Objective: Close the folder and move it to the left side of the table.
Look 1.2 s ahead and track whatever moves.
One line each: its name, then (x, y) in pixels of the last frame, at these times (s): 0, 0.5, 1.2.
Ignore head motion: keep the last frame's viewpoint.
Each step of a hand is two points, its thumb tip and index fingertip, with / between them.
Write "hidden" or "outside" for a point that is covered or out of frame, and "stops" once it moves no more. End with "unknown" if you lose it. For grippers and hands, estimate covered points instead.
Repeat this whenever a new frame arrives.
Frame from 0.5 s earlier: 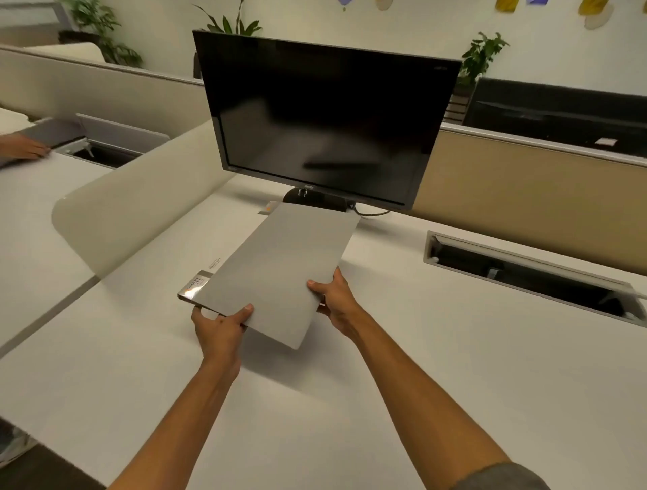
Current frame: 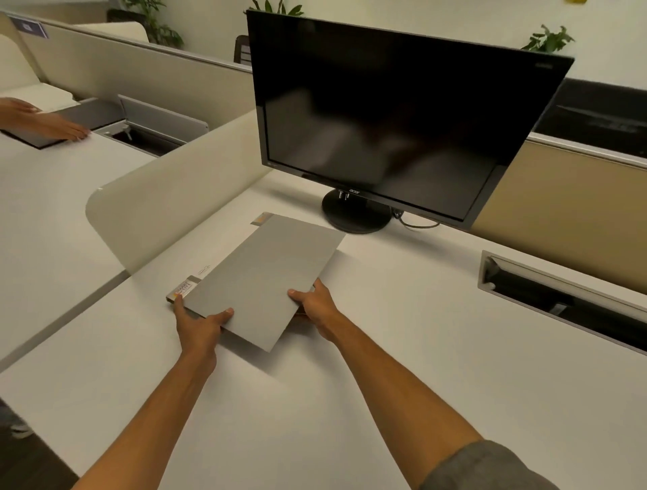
gray folder: (261, 277) (242, 263) (225, 254)
left hand: (234, 311)/(182, 292) (233, 298)/(184, 277) (219, 290)/(172, 274)
right hand: (289, 291)/(296, 278) (257, 282)/(300, 255) (268, 269)/(267, 248)

